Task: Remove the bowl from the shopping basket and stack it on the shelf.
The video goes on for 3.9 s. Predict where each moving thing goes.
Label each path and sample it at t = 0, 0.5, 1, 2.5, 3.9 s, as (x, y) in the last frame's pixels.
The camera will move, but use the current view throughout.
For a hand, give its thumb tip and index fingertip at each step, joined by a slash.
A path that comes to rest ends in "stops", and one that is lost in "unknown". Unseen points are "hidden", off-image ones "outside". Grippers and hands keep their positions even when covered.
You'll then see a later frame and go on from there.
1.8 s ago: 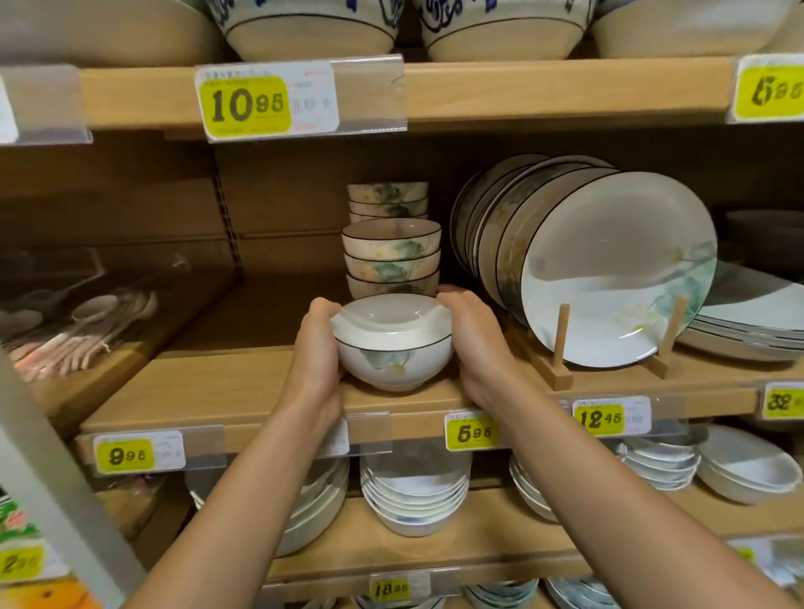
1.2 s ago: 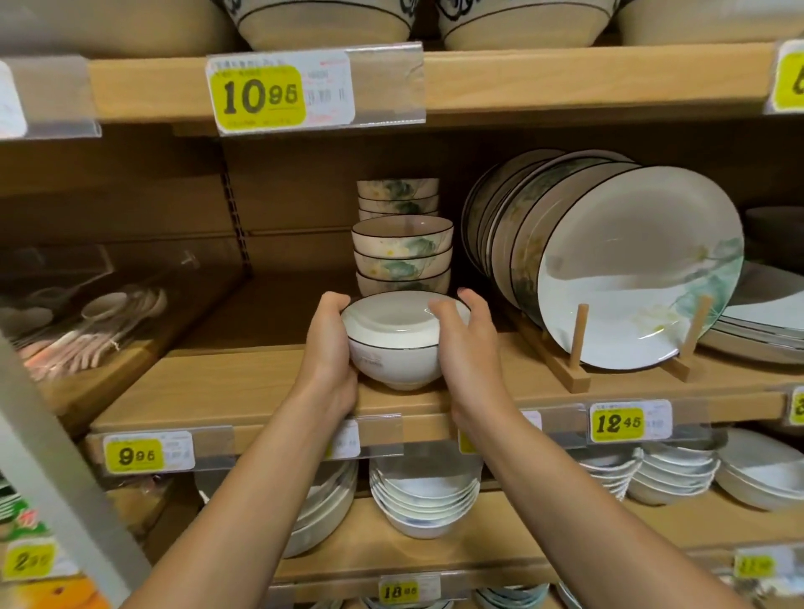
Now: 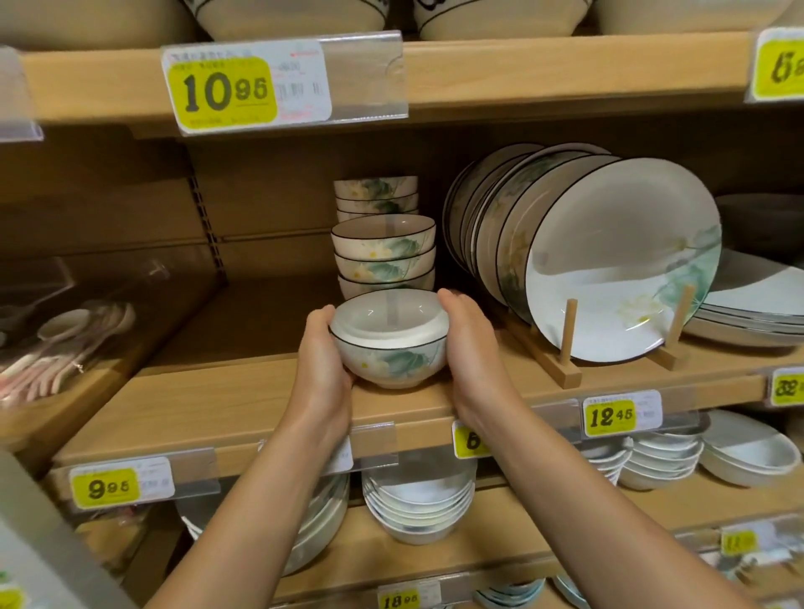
white bowl with green floral pattern: (389, 338) (393, 281) (379, 201) (381, 220) (415, 234)
left hand: (338, 306)/(379, 308) (316, 245)/(377, 247) (310, 152)/(329, 158) (325, 201)/(351, 206) (185, 429)/(246, 393)
right hand: (441, 291)/(424, 289) (451, 226)/(423, 235) (425, 145)/(418, 152) (437, 172)/(417, 191) (449, 346)/(410, 362)

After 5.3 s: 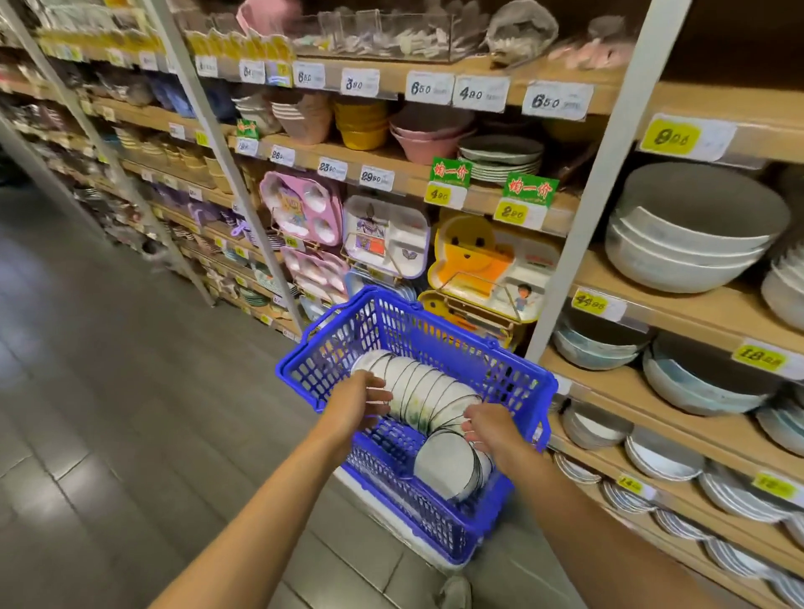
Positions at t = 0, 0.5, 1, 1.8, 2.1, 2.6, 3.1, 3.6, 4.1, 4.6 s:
white bowl with green floral pattern: (446, 466) (446, 466) (442, 470) (438, 421) (445, 339) (478, 225) (748, 198) outside outside outside
left hand: (365, 377)/(386, 388) (404, 403)/(407, 410) (427, 465)/(423, 472) (415, 406)/(420, 408) (421, 321)/(441, 311) (450, 203)/(474, 192) (671, 132)/(751, 121) outside outside outside
right hand: (465, 418)/(466, 422) (469, 452)/(479, 453) (476, 490)/(482, 488) (468, 445)/(464, 440) (478, 365)/(475, 377) (543, 198)/(528, 192) outside outside outside outside

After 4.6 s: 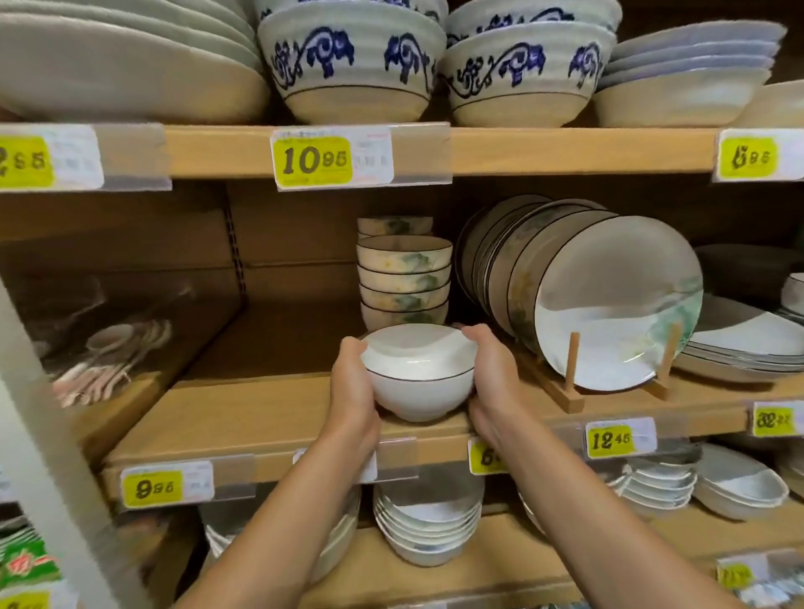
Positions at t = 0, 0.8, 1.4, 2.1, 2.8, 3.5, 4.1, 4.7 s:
white bowl with green floral pattern: (420, 370) (421, 368) (417, 368) (421, 369) (423, 367) (418, 368) (423, 363) (422, 263)
left hand: (367, 346)/(393, 345) (394, 369)/(382, 337) (351, 328)/(357, 328) (373, 347)/(397, 340) (381, 332)/(397, 332) (379, 340)/(405, 338) (368, 323)/(393, 325) (350, 239)/(383, 233)
right hand: (458, 333)/(439, 335) (440, 333)/(427, 333) (452, 331)/(437, 334) (453, 331)/(434, 332) (464, 338)/(459, 328) (460, 335)/(452, 325) (474, 316)/(457, 324) (482, 222)/(456, 225)

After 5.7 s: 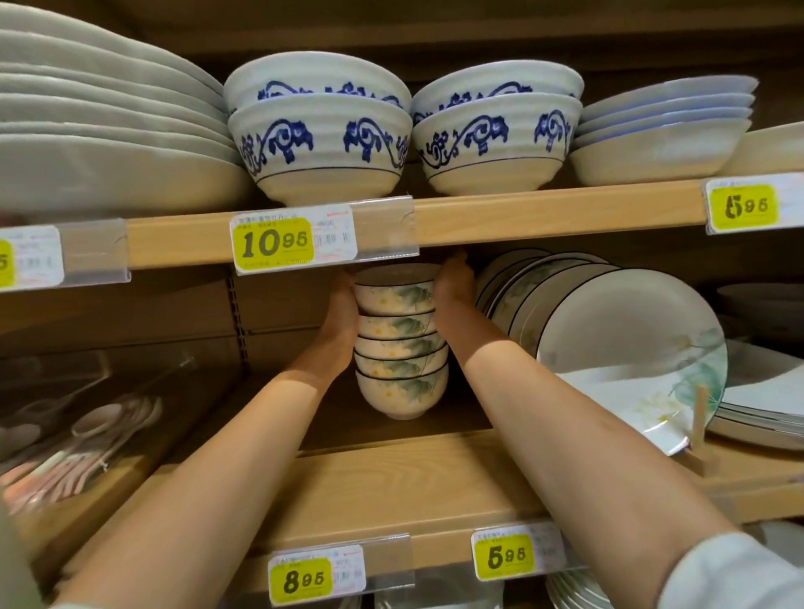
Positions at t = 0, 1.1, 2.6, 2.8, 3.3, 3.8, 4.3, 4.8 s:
left hand: (349, 273)/(383, 284) (342, 280)/(365, 290) (317, 307)/(340, 306) (301, 361)/(335, 354) outside unknown
right hand: (458, 250)/(437, 264) (443, 265)/(428, 272) (456, 306)/(443, 307) (446, 377)/(429, 376) outside outside outside outside

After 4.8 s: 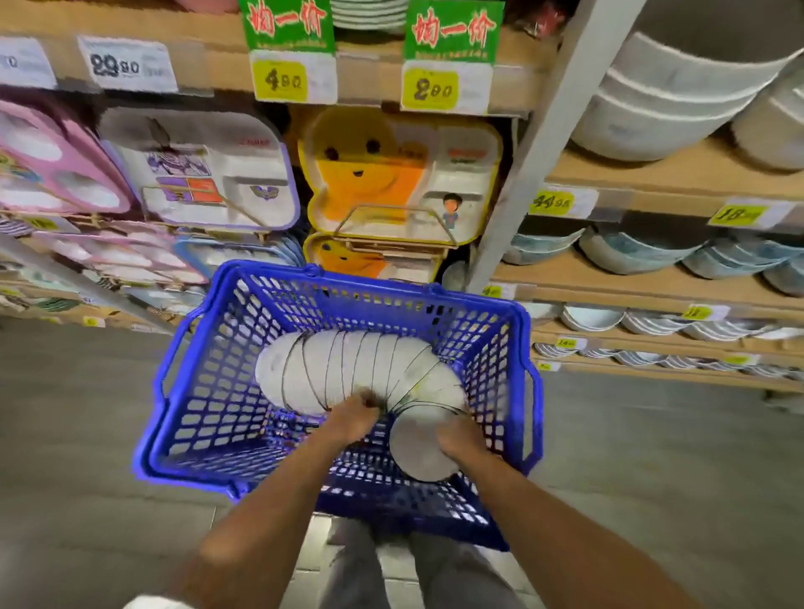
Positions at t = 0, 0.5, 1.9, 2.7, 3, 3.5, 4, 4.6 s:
white bowl with green floral pattern: (423, 442) (423, 441) (440, 280) hidden hidden hidden outside outside
left hand: (375, 410)/(378, 412) (393, 435)/(384, 432) (377, 263)/(387, 296) unknown
right hand: (440, 425)/(448, 422) (448, 426)/(466, 422) (513, 282)/(519, 217) unknown

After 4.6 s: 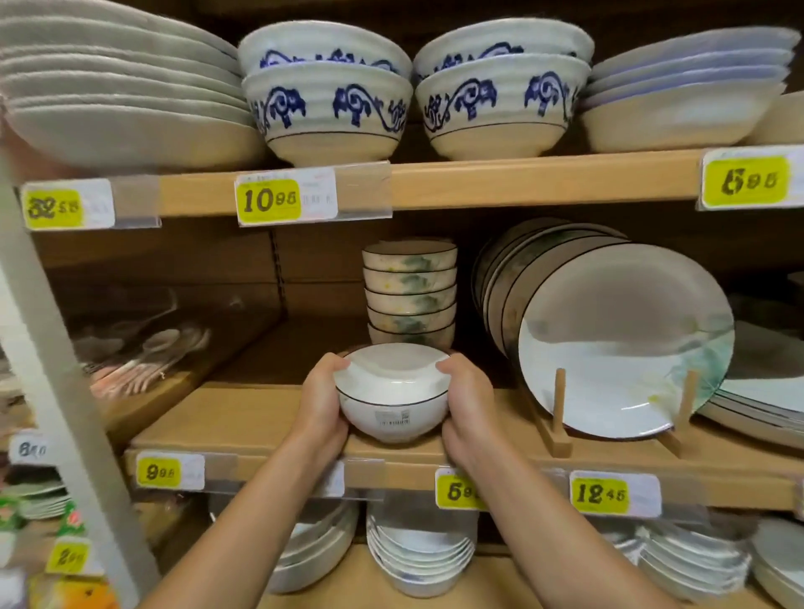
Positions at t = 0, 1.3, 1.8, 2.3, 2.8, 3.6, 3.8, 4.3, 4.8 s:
left hand: (349, 369)/(374, 358) (367, 362)/(390, 363) (358, 367)/(372, 361) (356, 346)/(355, 347) (349, 351)/(367, 350) (357, 354)/(376, 352) (357, 353)/(378, 351) (192, 444)/(235, 430) outside
right hand: (434, 373)/(422, 364) (434, 363)/(456, 346) (431, 381)/(420, 360) (435, 356)/(429, 349) (441, 357)/(443, 347) (441, 357)/(450, 341) (438, 356)/(450, 338) (411, 437)/(435, 375) outside

